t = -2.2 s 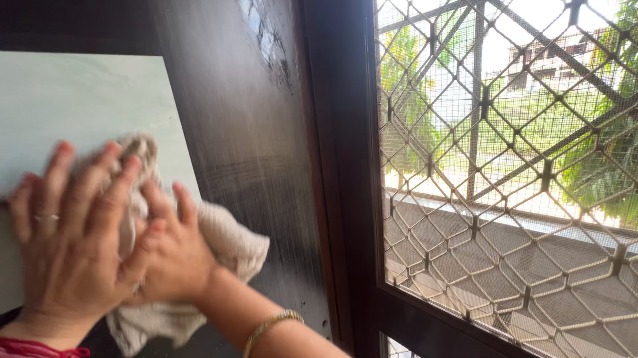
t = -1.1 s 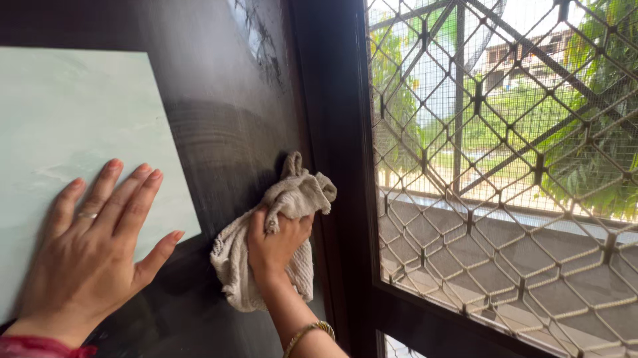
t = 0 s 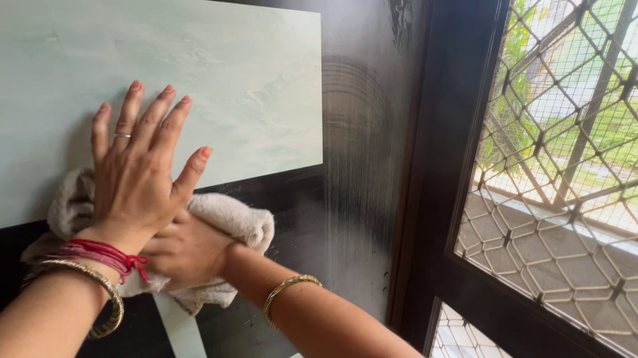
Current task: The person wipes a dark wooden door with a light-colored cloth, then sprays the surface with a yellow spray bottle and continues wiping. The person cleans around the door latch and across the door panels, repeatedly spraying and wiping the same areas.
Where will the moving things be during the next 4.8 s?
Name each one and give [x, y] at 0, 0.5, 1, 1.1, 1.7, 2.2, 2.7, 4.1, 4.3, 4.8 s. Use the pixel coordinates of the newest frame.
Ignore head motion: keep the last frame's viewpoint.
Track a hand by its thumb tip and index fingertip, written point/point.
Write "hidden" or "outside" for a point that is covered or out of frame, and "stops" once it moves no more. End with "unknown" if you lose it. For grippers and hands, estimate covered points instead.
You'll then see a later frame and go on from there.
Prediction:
light beige cloth: [184, 239] [329, 159] [293, 235] [259, 251] [177, 299] [279, 271] [223, 275] [237, 287] [234, 298] [248, 288]
left hand: [208, 147]/[186, 97] [179, 155]/[155, 106] [165, 190]/[145, 139] [159, 195]/[140, 142] [108, 235]/[89, 179] [171, 237]/[153, 180] [164, 227]/[155, 174] [214, 321]/[220, 248] [205, 309]/[210, 250] [202, 289]/[206, 250]
right hand: [167, 288]/[139, 265] [304, 180]/[317, 157] [266, 237]/[289, 224] [226, 256]/[251, 229] [165, 337]/[166, 312] [253, 275]/[256, 265] [179, 291]/[189, 258] [210, 323]/[196, 298] [230, 337]/[209, 305] [223, 291]/[212, 264]

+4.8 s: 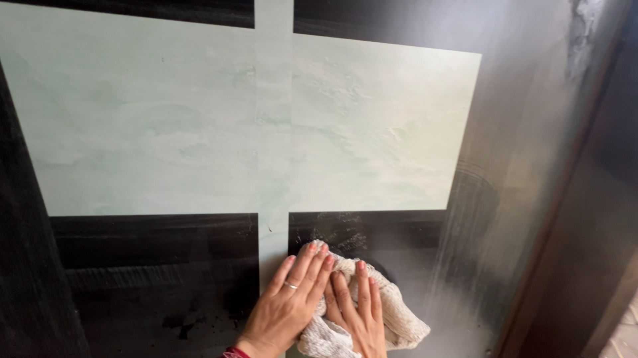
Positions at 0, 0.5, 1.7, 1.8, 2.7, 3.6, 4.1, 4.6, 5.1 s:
light beige cloth: [359, 303] [374, 275] [391, 257] [384, 265] [345, 291] [357, 269] [372, 303] stops
left hand: [317, 290]/[329, 255] [332, 249]/[350, 223] [361, 227]/[377, 201] [354, 235]/[369, 210] [309, 269]/[325, 241] [315, 243]/[330, 215] [313, 265]/[280, 197] [320, 244]/[287, 192] [322, 246]/[287, 192]
right hand: [331, 297]/[328, 269] [336, 283]/[349, 242] [348, 257]/[372, 216] [345, 261]/[366, 224] [325, 291]/[319, 258] [338, 270]/[331, 233] [368, 297]/[362, 274] stops

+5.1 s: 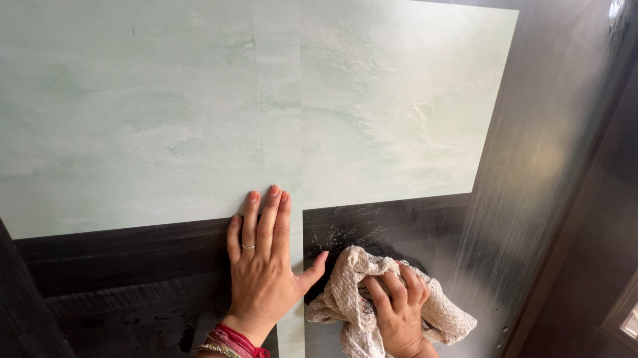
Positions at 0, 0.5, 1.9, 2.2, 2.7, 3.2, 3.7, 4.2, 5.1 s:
light beige cloth: [381, 301] [381, 302] [450, 264] [393, 276] [297, 315] [382, 313] [506, 259] [508, 260] [443, 167]
left hand: [326, 254]/[282, 196] [313, 243]/[285, 196] [310, 257]/[298, 207] [300, 261]/[288, 212] [303, 280]/[285, 222] [354, 313]/[341, 261] [406, 312]/[403, 266] [463, 294]/[457, 237] [442, 162]/[417, 69]
right hand: [373, 297]/[366, 276] [374, 296]/[367, 277] [443, 242]/[464, 231] [382, 253]/[408, 246] [256, 313]/[260, 275] [348, 298]/[336, 272] [482, 241]/[499, 227] [506, 220]/[527, 218] [422, 147]/[468, 81]

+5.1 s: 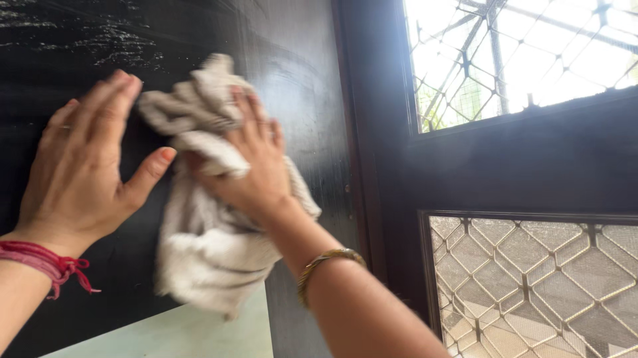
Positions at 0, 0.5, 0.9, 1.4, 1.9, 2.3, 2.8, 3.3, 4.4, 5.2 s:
light beige cloth: [221, 189] [304, 212] [271, 228] [163, 207] [285, 192] [283, 234] [193, 211] [83, 197] outside outside
left hand: [169, 153]/[129, 82] [177, 156]/[145, 93] [176, 144]/[143, 81] [120, 100]/[84, 24] [124, 122]/[71, 47] [139, 122]/[93, 53] [181, 117]/[140, 45] [64, 119]/[35, 54] outside outside
right hand: [195, 172]/[218, 117] [303, 166]/[331, 147] [257, 173]/[289, 166] [79, 215]/[102, 119] [264, 149]/[286, 134] [276, 181]/[289, 177] [156, 160]/[195, 129] outside/[66, 97] outside outside

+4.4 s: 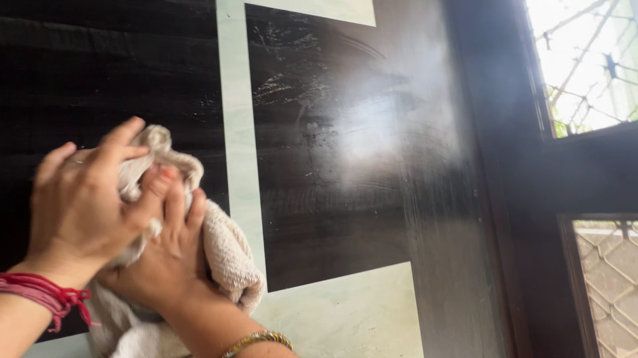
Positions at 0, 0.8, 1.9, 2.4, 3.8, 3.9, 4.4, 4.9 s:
light beige cloth: [179, 244] [208, 228] [291, 252] [206, 254] [57, 241] [70, 251] [246, 240] [231, 321]
left hand: [167, 171]/[136, 128] [119, 191]/[100, 154] [114, 210]/[79, 179] [94, 211]/[83, 182] outside outside [39, 304]/[36, 241] [33, 316]/[36, 240]
right hand: [93, 256]/[122, 178] [153, 221]/[154, 151] [254, 212]/[281, 188] [153, 225]/[191, 183] outside outside/[6, 178] [202, 215]/[217, 188] [200, 267]/[255, 241]

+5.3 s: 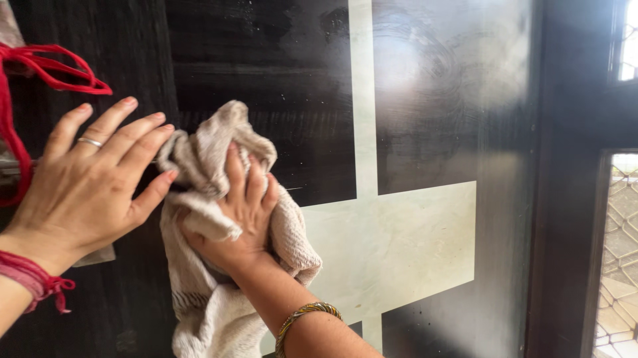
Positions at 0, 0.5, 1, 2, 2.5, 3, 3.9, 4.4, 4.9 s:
light beige cloth: [229, 229] [273, 228] [383, 192] [232, 225] [205, 275] [220, 237] [196, 249] [193, 256] [166, 241]
metal door latch handle: [71, 184] [71, 184] [71, 184] [71, 184] [23, 199] [20, 188] outside outside outside
left hand: [171, 177]/[162, 128] [188, 188]/[179, 139] [201, 184]/[190, 141] [97, 198]/[68, 142] [92, 228]/[22, 172] [90, 220]/[38, 145] [39, 84]/outside [35, 89]/outside [5, 84]/outside
right hand: [182, 215]/[190, 179] [231, 231]/[227, 184] [358, 160]/[391, 138] [184, 205]/[184, 186] [160, 298]/[160, 241] [179, 232]/[133, 214] [148, 250]/[108, 213] [149, 254]/[101, 223] [107, 252]/[63, 181]

